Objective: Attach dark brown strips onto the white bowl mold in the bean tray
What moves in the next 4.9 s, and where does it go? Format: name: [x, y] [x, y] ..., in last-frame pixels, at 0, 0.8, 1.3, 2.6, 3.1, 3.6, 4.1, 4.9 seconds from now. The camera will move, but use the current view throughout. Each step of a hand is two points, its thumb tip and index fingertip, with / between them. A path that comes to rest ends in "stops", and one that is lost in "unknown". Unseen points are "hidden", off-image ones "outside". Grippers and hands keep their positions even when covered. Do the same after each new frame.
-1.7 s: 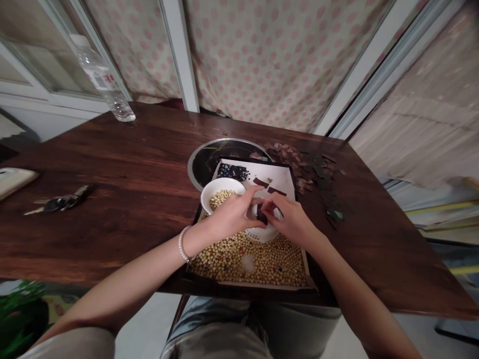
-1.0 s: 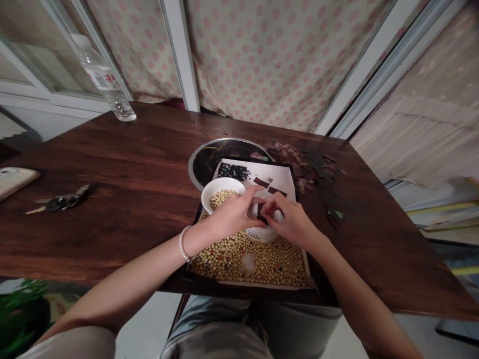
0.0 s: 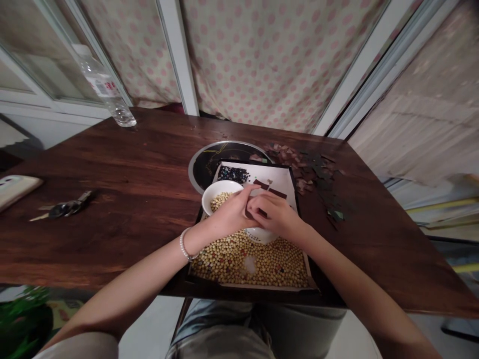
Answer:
small translucent cup with dark brown strip: [254, 202] [256, 207] [256, 210] stops
right hand: [254, 209]/[255, 217] [261, 215]/[260, 214] [267, 214]/[271, 215] [252, 271]/[249, 276] [250, 274]/[245, 281] [270, 213]/[267, 213] [272, 213]/[268, 211] [271, 218]/[262, 203]

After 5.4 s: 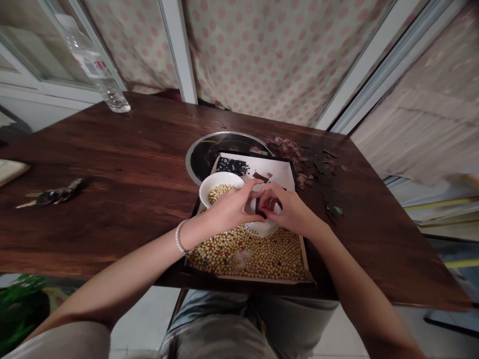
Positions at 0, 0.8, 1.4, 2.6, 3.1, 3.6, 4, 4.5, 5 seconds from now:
small translucent cup with dark brown strip: [257, 204] [257, 206] [257, 205] [227, 157] [260, 206] [260, 205] [261, 206] [263, 202] [265, 201]
left hand: [264, 219]/[264, 184] [265, 221]/[265, 183] [264, 220]/[265, 183] [237, 166]/[214, 136] [264, 220]/[271, 190] [265, 219]/[270, 187] [265, 220]/[269, 189] [266, 216]/[272, 183] [266, 214]/[276, 186]
right hand: [265, 211]/[259, 198] [267, 209]/[264, 205] [266, 209]/[265, 204] [242, 192]/[245, 189] [283, 258]/[272, 252] [265, 271]/[253, 271] [262, 271]/[254, 277] [274, 216]/[273, 219] [272, 208]/[271, 205]

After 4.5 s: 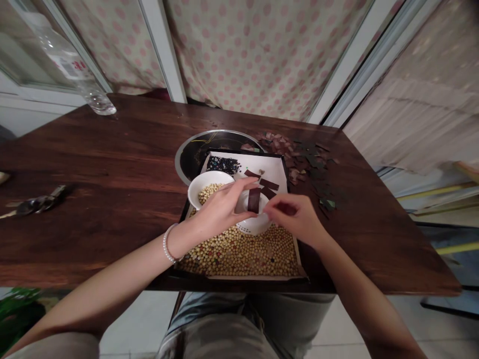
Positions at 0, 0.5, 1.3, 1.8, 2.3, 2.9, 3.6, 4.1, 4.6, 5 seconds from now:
left hand: [255, 214]/[259, 180] [255, 212]/[263, 183] [243, 193]/[246, 168] stops
right hand: [262, 215]/[262, 218] [262, 206]/[260, 203] [264, 197]/[262, 196] [265, 198]/[262, 198] [266, 199]/[263, 200] [267, 202]/[263, 201] [266, 204]/[264, 205] [266, 200]/[265, 201] [262, 200]/[261, 202] [259, 202]/[259, 204]

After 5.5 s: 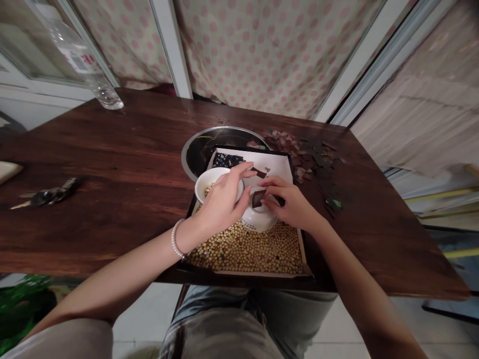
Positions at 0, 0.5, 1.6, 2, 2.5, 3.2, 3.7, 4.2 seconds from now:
right hand: [265, 200]/[263, 203] [267, 196]/[263, 199] [269, 195]/[261, 195] [273, 197]/[267, 195] [273, 204]/[266, 197] [273, 206]/[274, 207] [273, 204]/[269, 202] [272, 207]/[268, 203]

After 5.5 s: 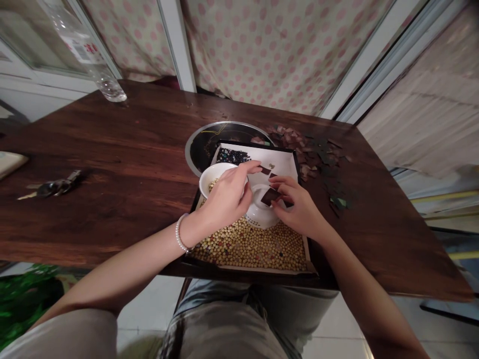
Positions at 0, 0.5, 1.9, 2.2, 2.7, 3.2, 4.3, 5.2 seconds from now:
left hand: [250, 187]/[261, 164] [249, 188]/[261, 164] [249, 188]/[260, 164] [249, 188]/[261, 165] [256, 202]/[277, 179] [254, 196]/[274, 180] [254, 194]/[272, 183] [254, 193]/[269, 179]

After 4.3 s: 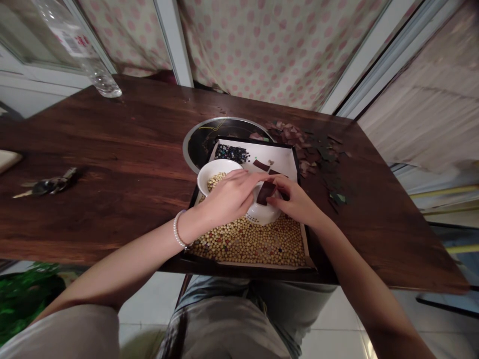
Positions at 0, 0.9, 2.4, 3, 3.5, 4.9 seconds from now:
small translucent cup with dark brown strip: [265, 192] [266, 193] [265, 196] [266, 196] [261, 195] [257, 199]
left hand: [252, 191]/[271, 179] [252, 190]/[268, 175] [250, 190]/[264, 175] [249, 196]/[273, 178] [265, 210]/[276, 177] [262, 211]/[268, 176]
right hand: [270, 200]/[263, 189] [271, 199]/[271, 196] [282, 217]/[279, 217] [276, 209]/[275, 207] [276, 195]/[279, 178] [254, 243]/[243, 248]

